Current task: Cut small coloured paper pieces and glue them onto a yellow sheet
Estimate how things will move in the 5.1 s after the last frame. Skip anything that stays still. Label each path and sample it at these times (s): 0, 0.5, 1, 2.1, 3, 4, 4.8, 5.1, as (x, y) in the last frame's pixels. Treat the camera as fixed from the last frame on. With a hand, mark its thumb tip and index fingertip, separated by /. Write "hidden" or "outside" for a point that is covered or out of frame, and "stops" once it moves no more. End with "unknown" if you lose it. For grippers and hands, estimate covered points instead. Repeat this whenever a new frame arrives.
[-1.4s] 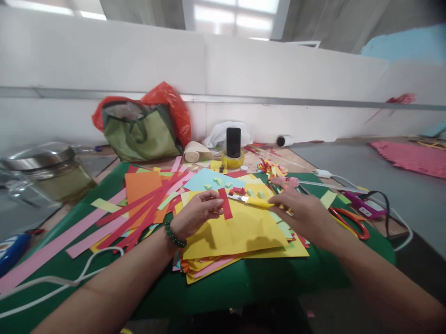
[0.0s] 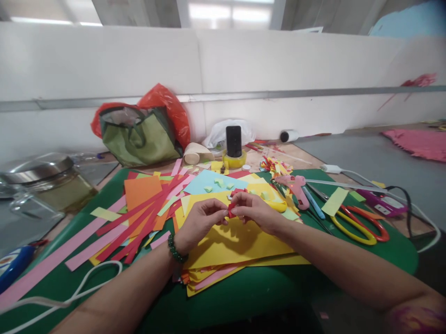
orange paper sheet: (143, 198) (143, 198) (143, 198) (143, 198) (141, 195) (67, 166) (212, 216) (213, 207)
left hand: (232, 211)/(227, 213) (235, 213)/(229, 214) (236, 215)/(230, 216) (148, 172)/(142, 167) (139, 182)/(131, 181) (57, 166)/(53, 163) (193, 185)/(192, 179) (196, 184)/(194, 178)
right hand: (229, 212)/(234, 207) (230, 212)/(235, 210) (229, 213)/(235, 213) (236, 206)/(233, 209) (243, 197)/(241, 197) (241, 196)/(239, 198) (240, 206)/(225, 194) (238, 210)/(229, 193)

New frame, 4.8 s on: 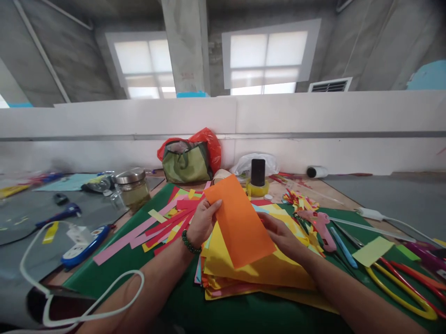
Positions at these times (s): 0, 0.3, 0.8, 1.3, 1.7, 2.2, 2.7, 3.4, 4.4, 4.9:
small red paper strip: hidden hidden (254, 235) hidden hidden hidden hidden (259, 227) stops
orange paper sheet: (238, 221) (238, 217) (224, 204) (236, 218) (236, 215) (239, 224) (247, 255) (249, 277) (246, 281) (247, 281)
left hand: (224, 200)/(224, 196) (226, 200)/(224, 195) (210, 190)/(206, 192) (223, 201)/(221, 198) (224, 202)/(223, 198) (225, 200)/(222, 202) (255, 240)/(250, 243) (255, 244)/(255, 246) (256, 239)/(246, 245) (254, 237)/(243, 244)
right hand: (259, 224)/(247, 214) (257, 228)/(251, 214) (255, 239)/(257, 245) (261, 228)/(251, 208) (255, 233)/(250, 236) (260, 235)/(254, 235) (253, 231)/(252, 230) (264, 217)/(264, 224) (254, 231)/(253, 237) (255, 231)/(254, 238)

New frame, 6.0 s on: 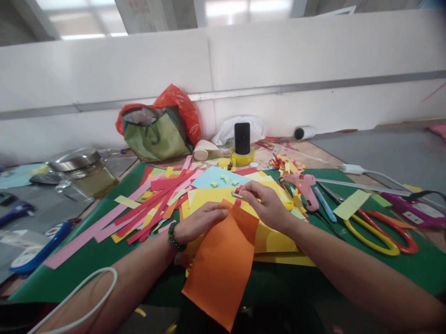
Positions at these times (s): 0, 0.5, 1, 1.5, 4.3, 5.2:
orange paper sheet: (223, 264) (224, 262) (224, 263) (225, 263) (169, 202) (165, 199)
left hand: (233, 212)/(228, 221) (234, 215)/(222, 223) (234, 216)/(223, 224) (235, 221)/(227, 227) (170, 186)/(165, 167) (218, 233)/(213, 222)
right hand: (240, 194)/(241, 201) (235, 208)/(234, 213) (235, 209)/(233, 214) (238, 209)/(239, 215) (269, 243)/(262, 240) (276, 241)/(271, 240)

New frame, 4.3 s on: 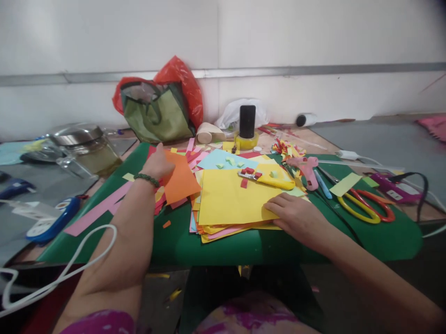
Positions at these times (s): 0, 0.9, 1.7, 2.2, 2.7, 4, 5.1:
orange paper sheet: (178, 179) (181, 172) (181, 172) (181, 172) (181, 172) (183, 189) (188, 167)
sheaf of yellow paper sheets: (240, 197) (240, 197) (243, 188) (244, 191) (244, 184) (242, 192) (251, 193)
left hand: (178, 164)/(172, 146) (230, 204)/(223, 197) (226, 190)/(219, 186) (224, 211)/(233, 200) (229, 194)/(213, 201) (200, 159)/(186, 171) (184, 165)/(177, 172)
right hand: (274, 214)/(267, 212) (279, 213)/(275, 212) (278, 198)/(278, 200) (311, 188)/(311, 187) (265, 212)/(261, 208) (264, 214)/(265, 218) (343, 231)/(333, 229)

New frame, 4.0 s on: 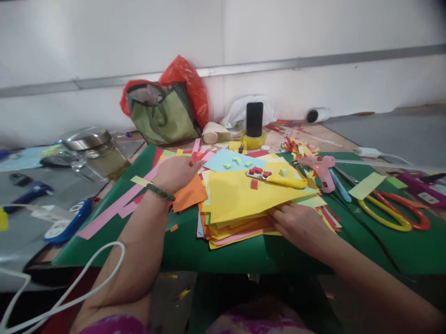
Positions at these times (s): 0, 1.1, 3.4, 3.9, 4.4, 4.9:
orange paper sheet: (189, 193) (192, 169) (240, 200) (236, 194) stops
white bottle cap: (266, 147) (266, 147) hidden (247, 211) (237, 220) (236, 221)
sheaf of yellow paper sheets: (250, 194) (262, 197) stops
left hand: (206, 160)/(192, 173) (190, 167)/(183, 175) (265, 255)/(251, 219) (219, 229)/(235, 224) (215, 234)/(231, 228) (215, 235)/(230, 229)
right hand: (274, 218)/(275, 222) (367, 240)/(354, 237) (258, 138)/(263, 135) (246, 217)/(241, 211) (237, 227)/(233, 222) (236, 231)/(233, 224)

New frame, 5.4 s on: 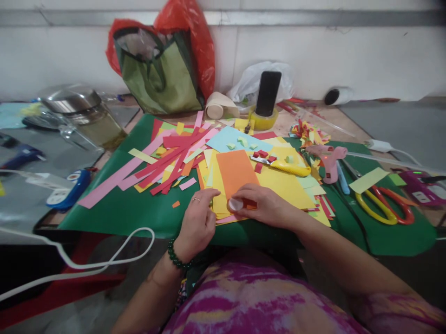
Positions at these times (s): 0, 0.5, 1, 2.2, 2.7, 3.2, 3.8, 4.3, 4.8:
light blue pen: (343, 180) (343, 180) (343, 180) (343, 180) (346, 173) (315, 190) (267, 215) (255, 213) (250, 203)
left hand: (209, 209)/(223, 195) (213, 213)/(228, 190) (217, 213)/(237, 199) (242, 216)/(245, 202) (249, 213)/(243, 204) (249, 212)/(243, 209) (244, 219)/(246, 220) (248, 219)/(243, 217) (248, 215)/(241, 214)
right hand: (236, 210)/(233, 205) (237, 211)/(233, 201) (240, 208)/(235, 203) (277, 221)/(267, 215) (346, 168)/(351, 178) unknown

